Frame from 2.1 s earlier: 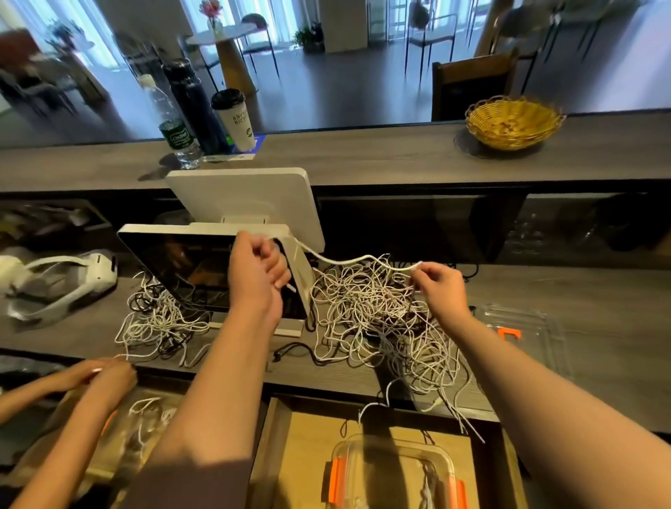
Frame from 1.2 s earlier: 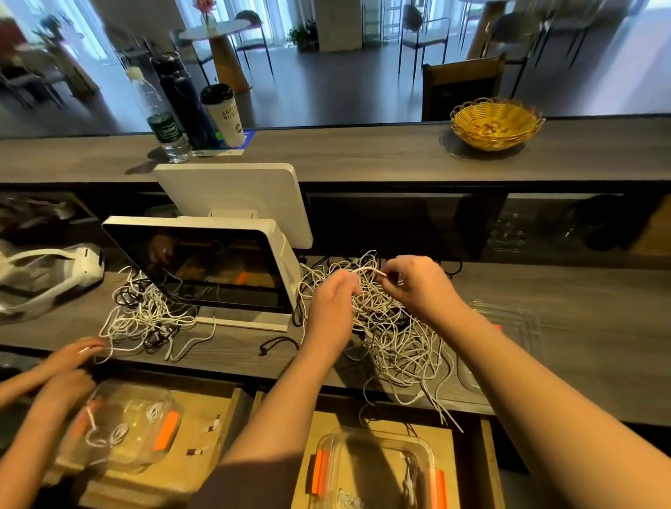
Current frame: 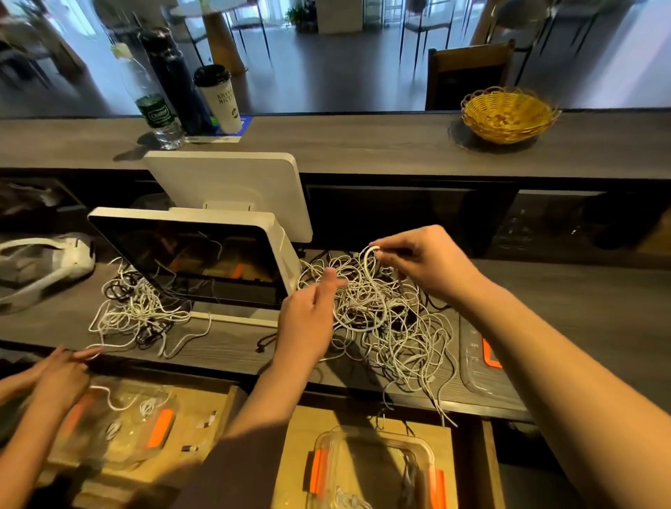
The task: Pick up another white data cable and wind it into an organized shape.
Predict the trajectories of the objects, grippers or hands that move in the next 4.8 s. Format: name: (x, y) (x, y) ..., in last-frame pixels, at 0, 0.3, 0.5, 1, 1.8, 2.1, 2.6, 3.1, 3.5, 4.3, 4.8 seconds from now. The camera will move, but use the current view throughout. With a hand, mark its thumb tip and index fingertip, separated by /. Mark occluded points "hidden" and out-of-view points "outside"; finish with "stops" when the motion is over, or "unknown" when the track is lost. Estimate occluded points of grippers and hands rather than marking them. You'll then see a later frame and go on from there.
white data cable: (359, 267) (360, 273) (359, 277) (366, 296) (399, 221) (398, 234) (356, 333) (393, 371) (411, 380) (329, 405) (306, 458)
left hand: (331, 269)/(353, 281) (356, 278)/(364, 285) (360, 282)/(364, 307) (318, 295)/(318, 322) (323, 302)/(329, 328) (318, 300)/(327, 328) (343, 326)/(355, 322) (361, 351)/(370, 347) (399, 375)/(406, 379) (308, 346)/(345, 336) (327, 366)/(364, 385)
right hand: (378, 255)/(371, 241) (370, 272)/(363, 261) (364, 276)/(359, 269) (414, 297)/(411, 294) (443, 146)/(438, 138) (420, 170)/(414, 162) (371, 318)/(360, 308) (415, 392)/(409, 407) (416, 390)/(411, 410) (338, 428)/(340, 461) (296, 468)/(289, 479)

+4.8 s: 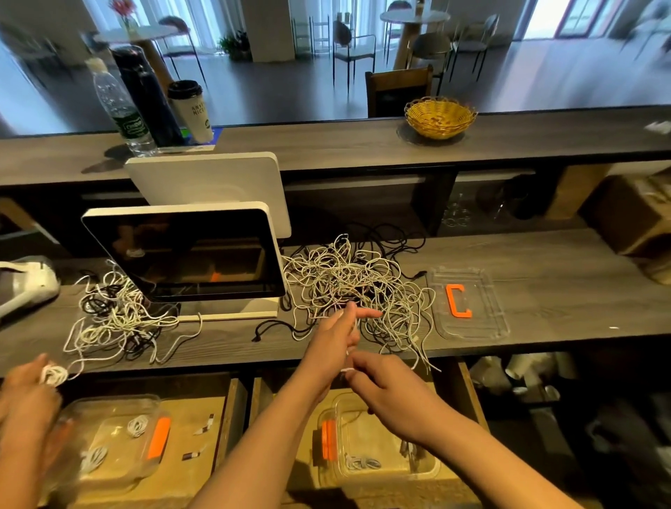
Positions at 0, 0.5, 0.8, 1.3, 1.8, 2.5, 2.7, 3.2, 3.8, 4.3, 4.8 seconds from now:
white data cable: (347, 367) (367, 353) (391, 341) (392, 329) (345, 329) (397, 348) (410, 347) (447, 337) (388, 314) (378, 313) (371, 302)
left hand: (350, 298)/(380, 310) (379, 307)/(399, 335) (417, 345)/(407, 382) (383, 320)/(403, 330) (316, 292)/(343, 278) (400, 316)/(422, 337) (417, 316)/(429, 342) (459, 344)/(476, 376) (354, 290)/(380, 281) (343, 284)/(374, 283) (337, 271)/(370, 278)
right hand: (343, 371)/(338, 382) (368, 352)/(368, 354) (401, 325)/(412, 325) (413, 328)/(420, 335) (380, 367)/(374, 371) (400, 346)/(405, 356) (421, 333)/(431, 336) (469, 299)/(486, 309) (451, 309)/(467, 329) (429, 333)/(443, 351) (426, 342)/(429, 353)

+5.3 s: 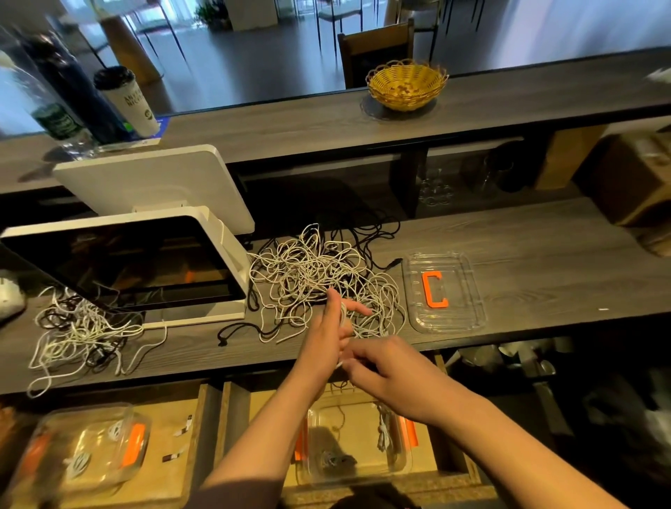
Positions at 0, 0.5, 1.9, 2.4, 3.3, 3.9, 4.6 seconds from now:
white data cable: (342, 341) (365, 356) (328, 332) (315, 338) (337, 382) (359, 366) (346, 327)
left hand: (334, 288)/(371, 313) (369, 312)/(397, 362) (296, 296)/(338, 290) (284, 299)/(321, 304) (365, 324)/(383, 364) (392, 375)/(369, 407) (324, 289)/(363, 281)
right hand: (343, 364)/(347, 379) (378, 306)/(384, 306) (368, 338)/(376, 365) (347, 377)/(350, 401) (342, 366)/(348, 374) (353, 339)/(381, 337) (367, 330)/(370, 355)

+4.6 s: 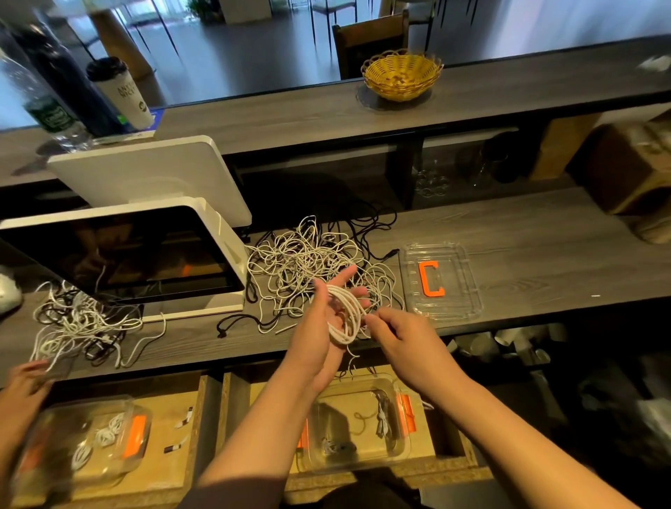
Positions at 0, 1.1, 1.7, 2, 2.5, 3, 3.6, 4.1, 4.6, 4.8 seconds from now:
white data cable: (344, 313) (344, 344) (360, 350) (336, 333) (300, 338) (304, 347) (304, 372) (309, 387) (300, 345) (313, 350)
left hand: (322, 276)/(361, 268) (354, 291)/(382, 329) (375, 326)/(389, 339) (315, 299)/(351, 290) (289, 300)/(325, 294) (287, 314)/(326, 319) (293, 329)/(307, 341) (314, 345)/(297, 385) (292, 311)/(293, 350) (319, 320)/(296, 357)
right hand: (365, 315)/(368, 340) (349, 330)/(348, 334) (381, 311)/(382, 320) (369, 313)/(364, 337) (307, 332)/(305, 351) (296, 357)/(304, 372) (297, 383)/(299, 395) (316, 366)/(316, 376) (303, 380)/(311, 404) (300, 386)/(313, 398)

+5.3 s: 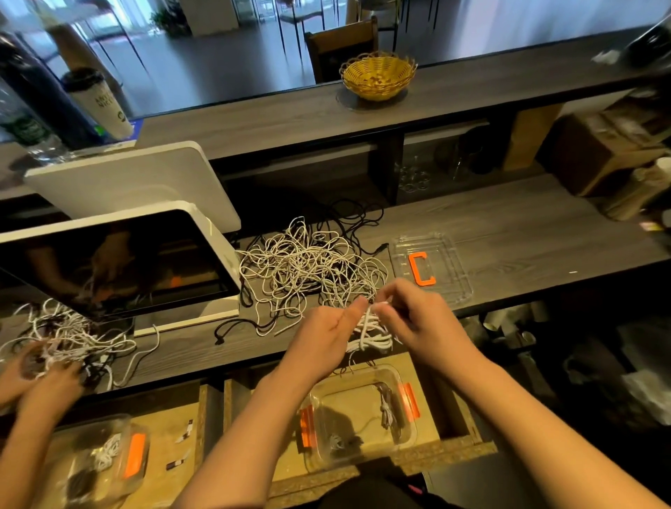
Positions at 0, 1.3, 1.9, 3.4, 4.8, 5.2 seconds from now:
white data cable: (369, 331) (336, 323) (345, 349) (405, 325) (398, 300) (405, 309)
left hand: (365, 299)/(345, 340) (333, 322)/(336, 327) (353, 356)/(356, 351) (403, 336)/(406, 333) (389, 305)/(392, 308) (395, 317)/(404, 312)
right hand: (373, 306)/(375, 305) (353, 342)/(356, 357) (357, 325)/(356, 327) (424, 303)/(420, 315) (409, 321)/(400, 309) (429, 300)/(412, 305)

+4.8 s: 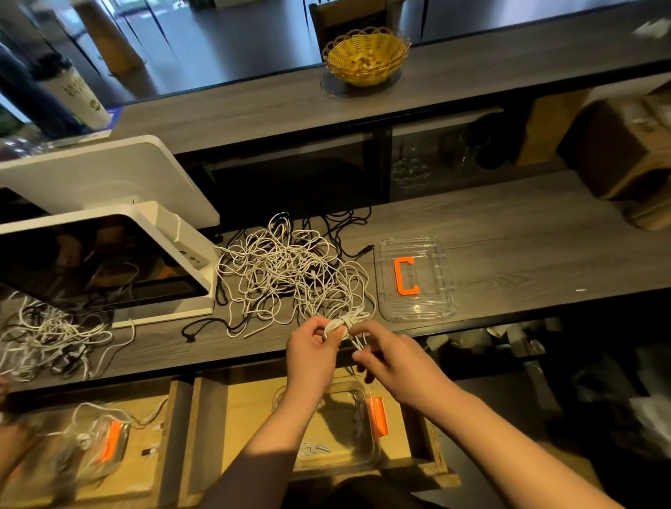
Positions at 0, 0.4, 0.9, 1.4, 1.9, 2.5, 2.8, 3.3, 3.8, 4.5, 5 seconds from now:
white data cable: (346, 325) (350, 337) (391, 374) (337, 303) (346, 311) (358, 331) (369, 343) (376, 343) (375, 351) (371, 329) (376, 333)
left hand: (339, 328)/(340, 332) (345, 342)/(351, 339) (379, 377)/(378, 368) (332, 323)/(335, 307) (339, 326)/(346, 319) (369, 332)/(371, 328) (375, 346)/(375, 335) (372, 341)/(378, 338) (375, 350)/(373, 342) (360, 336)/(355, 316) (364, 350)/(361, 317)
right hand: (351, 353)/(343, 337) (375, 332)/(352, 337) (373, 315)/(370, 323) (366, 313)/(365, 331) (350, 336)/(348, 336) (355, 311)/(346, 313) (363, 311)/(351, 314) (373, 309)/(367, 306) (372, 330)/(373, 338) (369, 341)/(365, 315) (378, 333)/(366, 317)

